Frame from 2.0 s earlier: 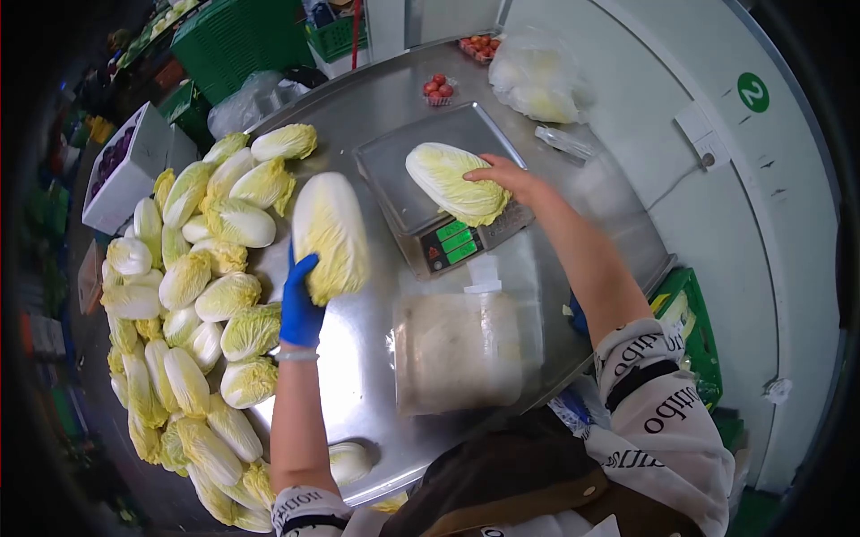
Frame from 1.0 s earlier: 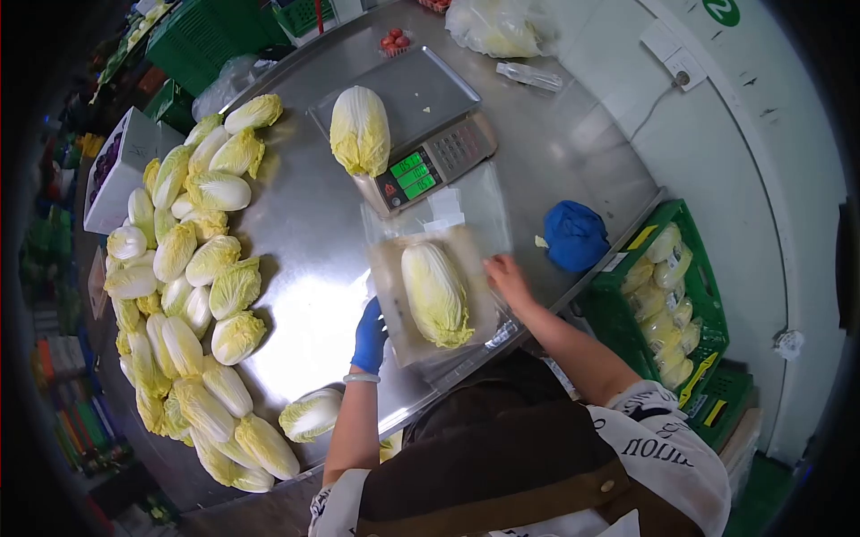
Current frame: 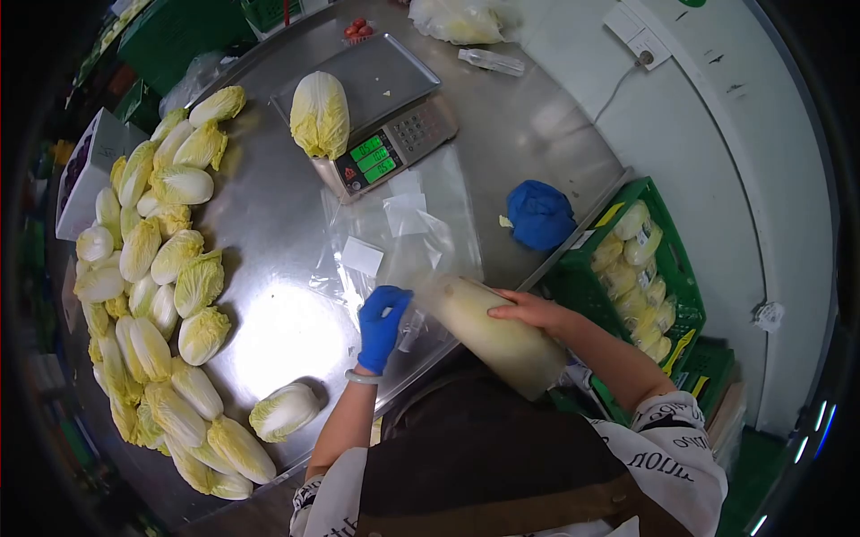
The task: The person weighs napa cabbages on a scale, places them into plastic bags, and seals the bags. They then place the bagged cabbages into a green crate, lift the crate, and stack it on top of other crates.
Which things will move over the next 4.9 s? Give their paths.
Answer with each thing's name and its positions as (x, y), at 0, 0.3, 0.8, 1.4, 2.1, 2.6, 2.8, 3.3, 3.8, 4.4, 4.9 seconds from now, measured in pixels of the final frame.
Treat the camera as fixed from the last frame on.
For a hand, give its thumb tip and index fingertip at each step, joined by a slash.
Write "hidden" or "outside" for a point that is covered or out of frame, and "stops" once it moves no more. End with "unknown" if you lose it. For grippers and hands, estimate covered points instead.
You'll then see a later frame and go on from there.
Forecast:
pale green napa cabbage: (494, 333) (497, 340) (457, 298) (402, 345) (396, 365) (400, 363) (422, 364) (429, 374) (425, 375) (423, 376) (418, 369)
translucent plastic wrapping sheet: (490, 334) (495, 341) (459, 303) (406, 339) (572, 177) (424, 205) stops
clear labelled plastic bag: (383, 268) (385, 272) (416, 273) (399, 326) (401, 364) (396, 367) (430, 375) (439, 385) (435, 386) (432, 388) (428, 382)
left hand: (405, 300)/(406, 295) (408, 303)/(410, 300) (487, 323)/(492, 301) (379, 370)/(400, 372) (357, 390)/(379, 394) (349, 404)/(379, 399) (408, 422)/(428, 415) (442, 438)/(444, 425) (441, 438)/(445, 428) (435, 439)/(440, 430) (429, 436)/(435, 426)
right hand: (492, 318)/(483, 298) (501, 324)/(486, 297) (476, 285)/(466, 271) (430, 399)/(426, 344) (637, 372)/(638, 363) (440, 344)/(436, 335) (494, 370)/(494, 367) (472, 455)/(470, 450) (463, 451)/(459, 444) (456, 449)/(454, 442) (525, 407)/(523, 402)

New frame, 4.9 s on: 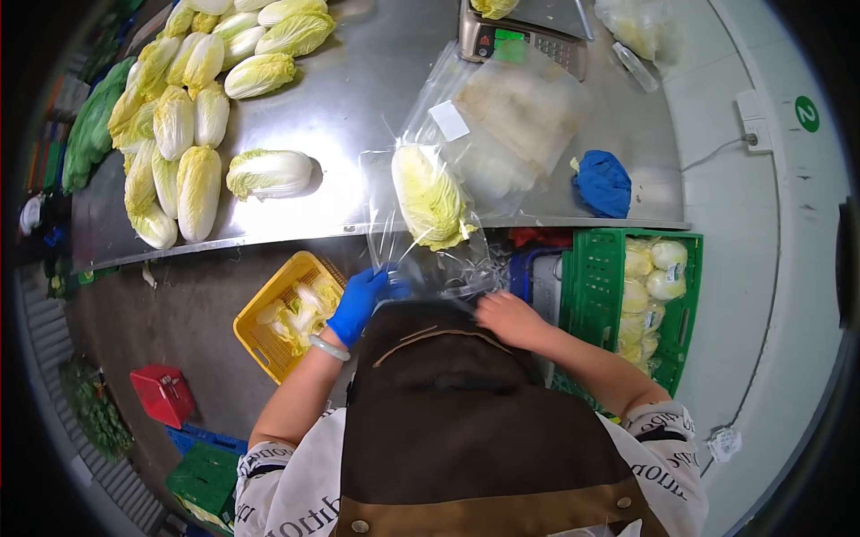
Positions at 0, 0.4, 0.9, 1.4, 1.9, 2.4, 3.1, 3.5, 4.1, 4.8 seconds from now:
pale green napa cabbage: (431, 196) (435, 195) (429, 211) (423, 196) (539, 194) (680, 328) (670, 302) stops
yellow-white napa cabbage: (494, 7) (494, 7) (494, 7) (494, 7) (494, 7) (494, 7) (494, 7) outside (374, 90) (231, 351)
translucent plastic wrapping sheet: (521, 107) (521, 107) (521, 107) (521, 107) (521, 107) (521, 107) (471, 149) (456, 155) (469, 146) (469, 146)
clear labelled plastic bag: (430, 215) (437, 215) (429, 211) (421, 195) (540, 194) (680, 328) (670, 302) stops
left hand: (386, 274)/(398, 272) (376, 279)/(391, 255) (382, 219)/(389, 229) (390, 236)/(388, 230) (517, 176)/(524, 158) (585, 222)/(578, 226) (416, 129)/(418, 142) (397, 140)/(385, 148) (358, 75)/(352, 63) (192, 345)/(202, 302)
right hand: (489, 328)/(491, 322) (494, 268)/(484, 249) (470, 214)/(470, 239) (439, 234)/(426, 216) (597, 194)/(572, 191) (677, 340)/(675, 332) (598, 140)/(616, 122) outside (404, 89)/(412, 45) (321, 217)/(306, 198)

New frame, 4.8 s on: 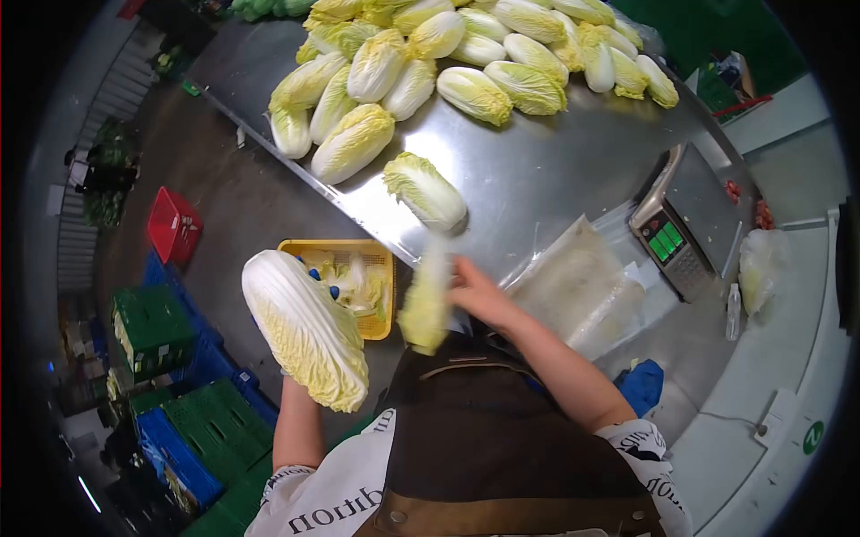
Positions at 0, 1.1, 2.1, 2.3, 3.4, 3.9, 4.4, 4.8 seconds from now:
yellow-white napa cabbage: (305, 329) (585, 313) (576, 401) (580, 391) (606, 321) (593, 326) (545, 337) (545, 349)
translucent plastic wrapping sheet: (571, 286) (567, 304) (538, 393) (539, 379) (565, 312) (691, 324) (675, 329) (675, 329)
clear labelled plastic bag: hidden hidden (610, 299) (638, 313) (599, 318) (595, 334) (540, 350) (535, 363)
left hand: (276, 301)/(308, 272) (556, 271)/(557, 269) (583, 315)/(584, 316) (610, 338)/(614, 337) (559, 294)/(548, 308) (566, 286)/(556, 308) (493, 328)/(487, 342) (459, 369)/(473, 367)
right hand: (455, 294)/(452, 263) (619, 333)/(630, 333) (597, 398)/(585, 384) (601, 375)/(586, 369) (574, 325)/(578, 338) (639, 369)/(651, 359) (544, 400)/(544, 393) (461, 381)/(473, 377)

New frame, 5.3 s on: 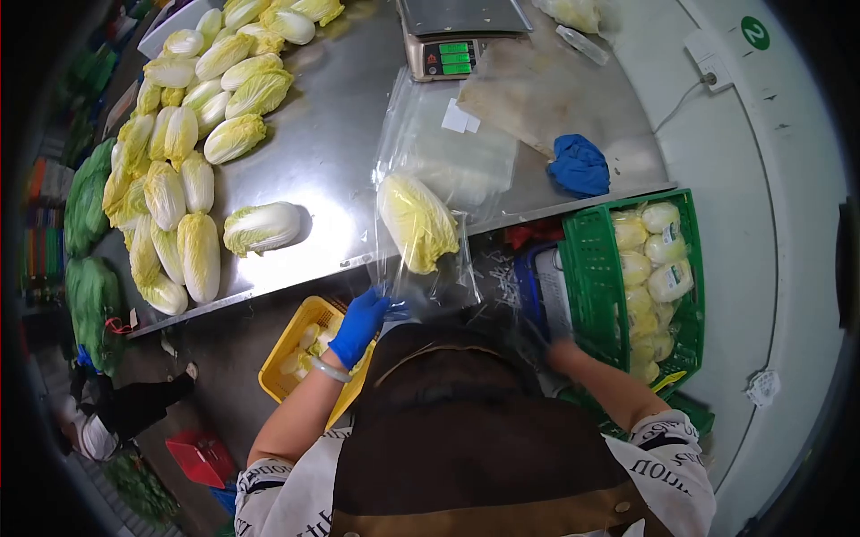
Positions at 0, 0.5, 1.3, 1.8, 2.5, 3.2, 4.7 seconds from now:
yellow-white napa cabbage: (417, 223) (417, 219) (398, 229) (505, 191) (668, 314) (674, 305) (674, 305)
yellow-tipped napa cabbage: (262, 227) (262, 227) (262, 227) (262, 227) (262, 227) (262, 227) (472, 12)
translucent plastic wrapping sheet: (542, 94) (542, 94) (542, 94) (542, 94) (542, 94) (517, 90) (437, 125)
clear labelled plastic bag: (421, 242) (419, 234) (397, 228) (507, 194) (668, 314) (674, 305) (674, 305)
left hand: (388, 297)/(394, 287) (384, 289)/(394, 277) (371, 250)/(368, 250) (470, 179)/(480, 170) (511, 209)/(515, 213) (371, 210)/(357, 173) (262, 96)/(262, 74)
right hand: (531, 347)/(530, 341) (477, 256)/(472, 255) (410, 264)/(396, 233) (589, 203)/(547, 194) (678, 324)/(666, 321) (529, 149)/(532, 139) (483, 4)/outside

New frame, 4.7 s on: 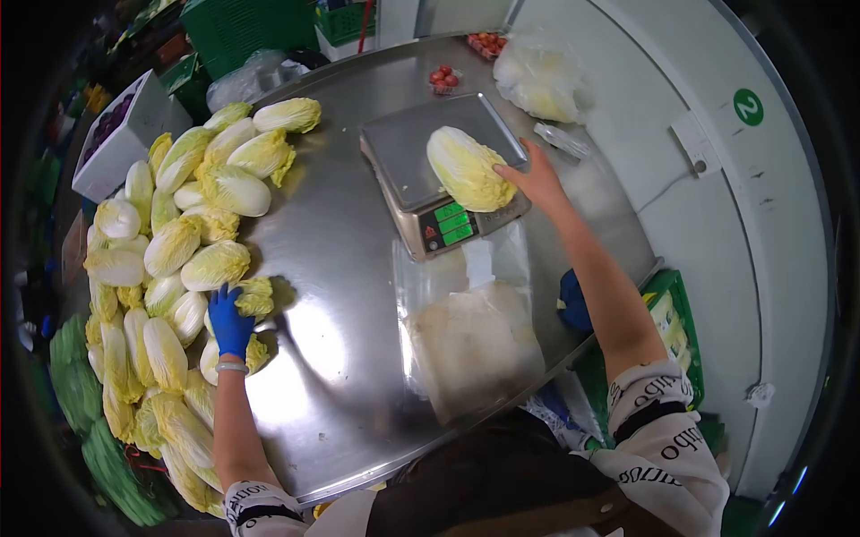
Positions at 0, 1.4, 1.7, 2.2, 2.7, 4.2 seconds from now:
yellow-tipped napa cabbage: (470, 169) (480, 354) (494, 346) (571, 412) (557, 405) (480, 401)
green leafy napa cabbage: (245, 301) (408, 172) stops
translucent plastic wrapping sheet: (477, 349) (472, 354) (489, 344) (561, 408) (546, 405) (575, 247)
clear labelled plastic bag: hidden hidden hidden (473, 335) (493, 339) (478, 411)
left hand: (248, 314)/(236, 289) (438, 372)/(438, 362) (502, 371)/(473, 346) (471, 372)/(472, 368) (518, 353)/(519, 350) (440, 418)/(462, 425)
right hand: (493, 172)/(523, 138) (505, 335)/(501, 334) (506, 352)/(504, 336) (589, 395)/(567, 388) (562, 385)/(547, 396) (605, 381)/(608, 364)

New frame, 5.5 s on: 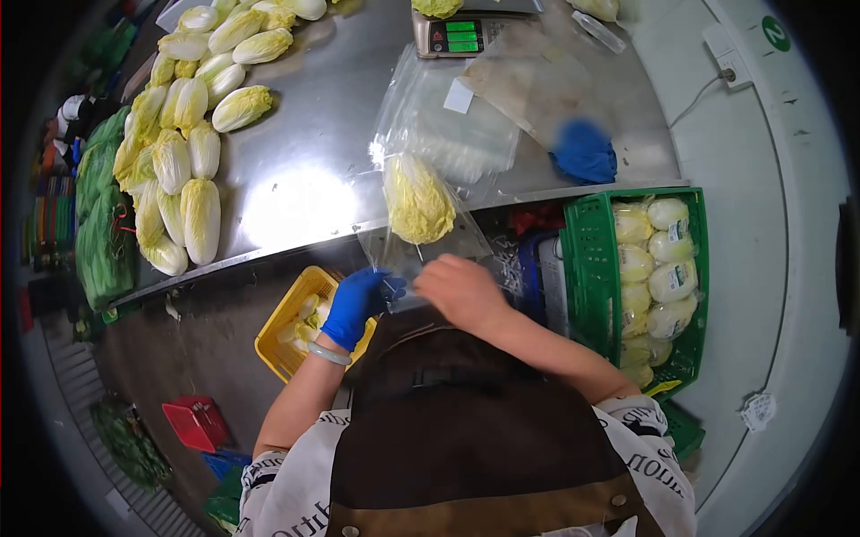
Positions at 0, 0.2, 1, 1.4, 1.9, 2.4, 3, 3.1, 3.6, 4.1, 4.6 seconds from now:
yellow-tipped napa cabbage: (418, 199) (416, 199) (407, 196) (407, 208) (400, 198) (466, 167) (682, 365) (662, 357) (672, 349) (672, 349) hidden
translucent plastic wrapping sheet: (540, 85) (540, 85) (540, 85) (540, 85) (540, 85) (540, 85) (540, 85) (540, 85) (540, 85) (434, 136) (435, 141)
clear labelled plastic bag: (422, 226) (419, 222) (408, 219) (404, 209) (398, 197) (466, 171) (682, 365) (662, 357) (672, 349) (672, 349) hidden
left hand: (382, 277)/(392, 273) (380, 284)/(389, 280) (372, 286)/(381, 265) (354, 224)/(366, 233) (374, 236)/(375, 228) (445, 145)/(450, 122) (535, 217)/(539, 222) (504, 209)/(508, 218) (479, 172)/(486, 182) (383, 108)/(376, 110) (373, 121)/(375, 119)
right hand: (430, 294)/(429, 287) (393, 306)/(395, 297) (459, 265)/(442, 250) (445, 205)/(444, 224) (404, 230)/(387, 198) (539, 149)/(516, 149) (680, 371)/(676, 372) (664, 368)/(660, 373) (550, 153)/(560, 124) (407, 57)/(423, 40) outside

